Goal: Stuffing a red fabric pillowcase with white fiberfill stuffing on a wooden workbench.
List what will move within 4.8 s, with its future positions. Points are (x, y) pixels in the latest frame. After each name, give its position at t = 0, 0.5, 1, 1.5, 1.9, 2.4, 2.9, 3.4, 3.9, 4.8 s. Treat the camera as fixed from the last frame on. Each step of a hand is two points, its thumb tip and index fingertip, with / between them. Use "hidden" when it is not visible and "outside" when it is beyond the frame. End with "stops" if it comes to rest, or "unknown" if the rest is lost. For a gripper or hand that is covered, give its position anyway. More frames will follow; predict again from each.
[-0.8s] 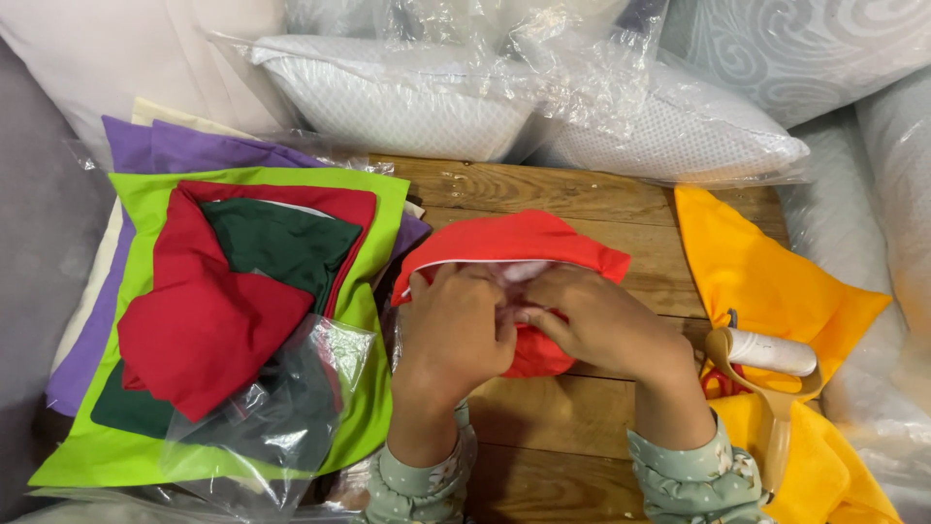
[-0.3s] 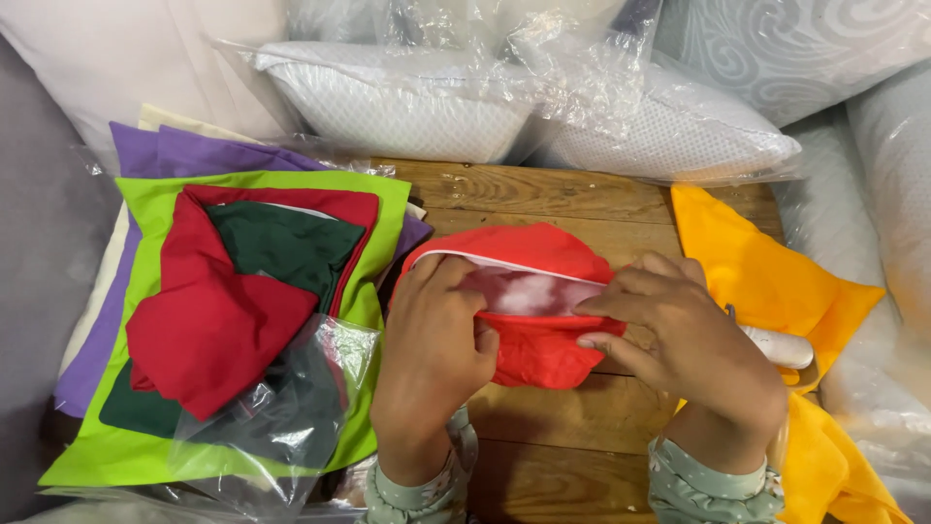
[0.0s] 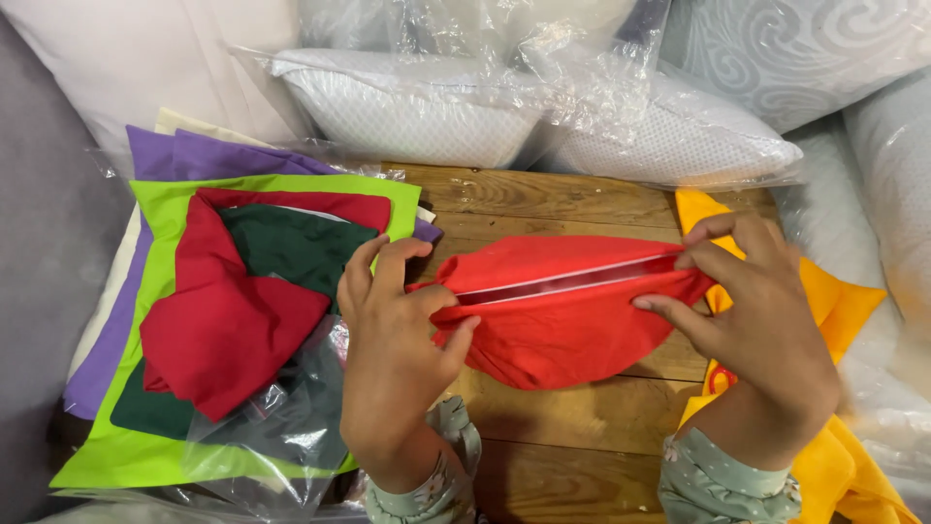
red stuffed pillowcase: (556, 310) (592, 301) (594, 341) (594, 428) (609, 446) (611, 455) (611, 466) (611, 469) (604, 461) (586, 501)
left hand: (472, 318)/(452, 316) (426, 289)/(468, 263) (430, 306)/(431, 322) (484, 512)/(481, 522) outside outside outside outside outside outside
right hand: (645, 305)/(678, 279) (777, 266)/(745, 259) (788, 241)/(795, 231) outside outside outside outside outside outside (719, 498)/(733, 496)

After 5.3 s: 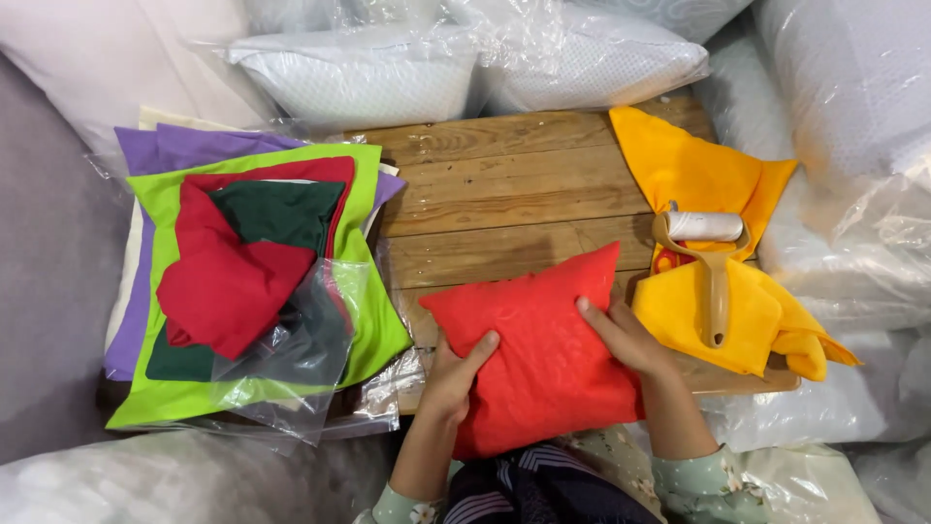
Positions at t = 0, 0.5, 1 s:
red stuffed pillowcase: (535, 354) (527, 286) (534, 340)
left hand: (500, 333)/(464, 307) (511, 343)/(468, 279) (482, 343)/(443, 244)
right hand: (573, 297)/(578, 277) (576, 283)/(578, 231) (596, 308)/(574, 268)

